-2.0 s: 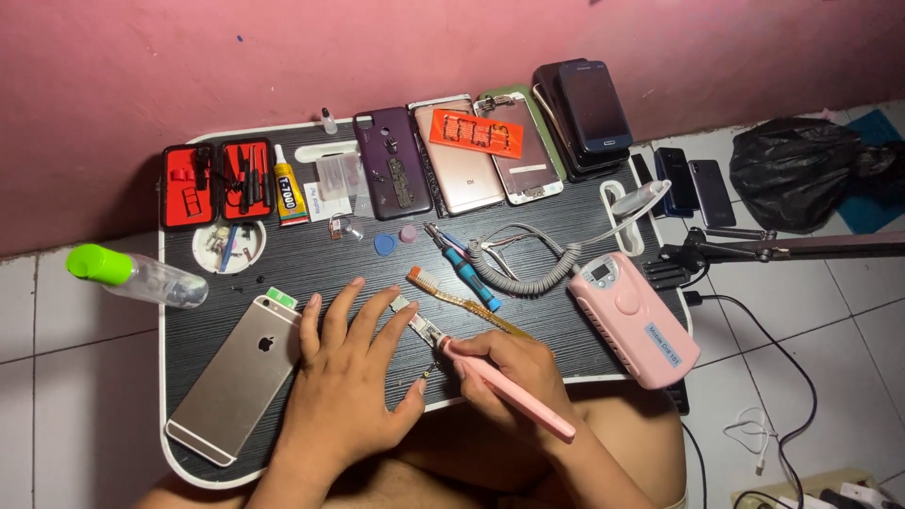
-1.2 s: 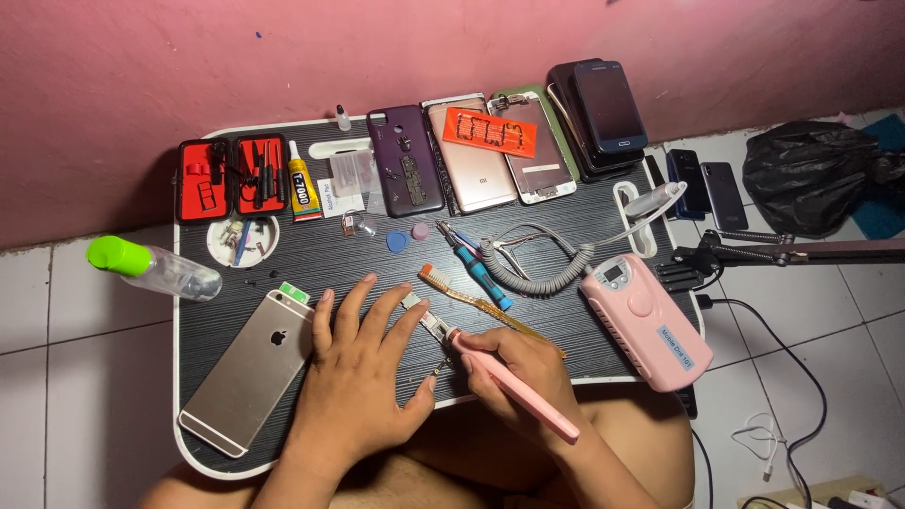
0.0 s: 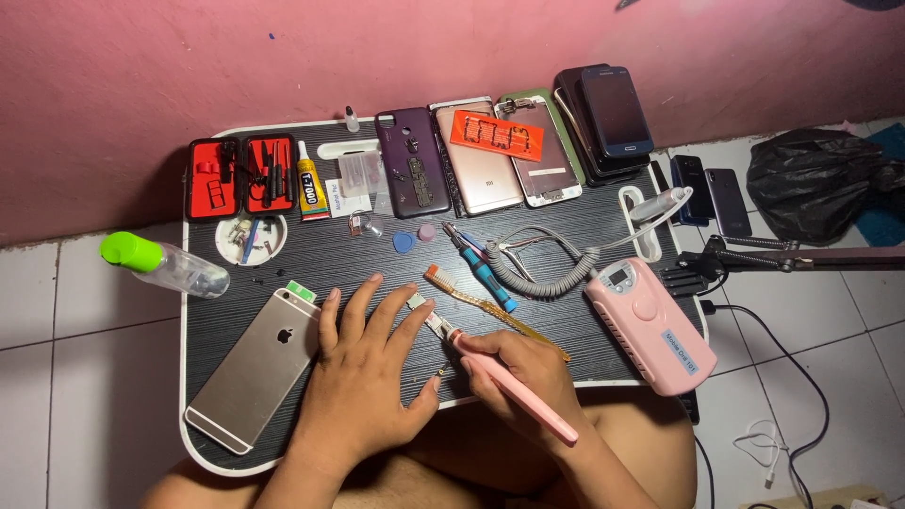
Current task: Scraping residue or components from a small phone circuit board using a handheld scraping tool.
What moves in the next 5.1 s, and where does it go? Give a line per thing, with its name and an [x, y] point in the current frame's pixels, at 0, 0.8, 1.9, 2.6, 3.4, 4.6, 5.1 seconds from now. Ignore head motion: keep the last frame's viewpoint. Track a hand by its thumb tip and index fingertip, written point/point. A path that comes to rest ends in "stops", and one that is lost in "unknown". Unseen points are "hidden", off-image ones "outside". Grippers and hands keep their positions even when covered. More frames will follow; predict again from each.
pink scraping tool: [512, 386] [517, 388] [522, 389] [524, 390] [524, 388] [497, 393] [493, 395]
left hand: [435, 381]/[429, 305] [435, 381]/[429, 305] [435, 381]/[430, 305] [435, 382]/[429, 306] [435, 382]/[430, 306] [423, 340]/[423, 323] [423, 340]/[422, 324]

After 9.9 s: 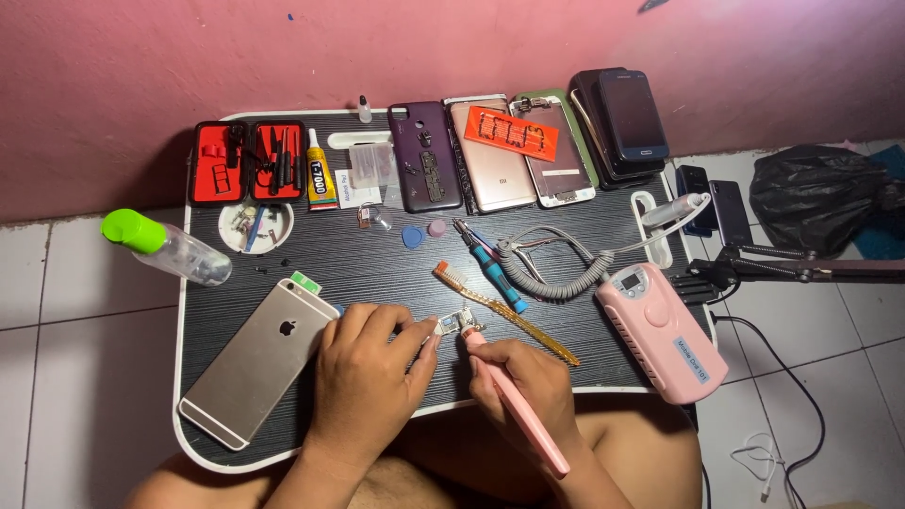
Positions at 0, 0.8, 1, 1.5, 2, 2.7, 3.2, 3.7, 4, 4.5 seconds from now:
pink scraping tool: [515, 397] [514, 396] [512, 394] [511, 396] [508, 395] [510, 396] [540, 405] [546, 379] [546, 391] [536, 386]
amber toothbrush: [505, 311] [505, 311] [505, 311] [505, 311] [505, 311] [505, 311] [505, 311] [485, 314] stops
left hand: [433, 338]/[434, 321] [433, 339]/[434, 320] [433, 338]/[434, 321] [435, 337]/[435, 322] [434, 337]/[434, 322] [435, 336]/[435, 321] [425, 343]/[438, 319] [475, 384]/[442, 319] [474, 390]/[450, 310] [458, 384]/[440, 323]
right hand: [479, 361]/[478, 356] [476, 359]/[477, 354] [476, 358]/[476, 354] [475, 357]/[475, 352] [472, 359]/[473, 353] [472, 361]/[473, 359] [494, 378]/[503, 360] [505, 363]/[501, 350] [509, 377]/[500, 356] [496, 373]/[491, 355]

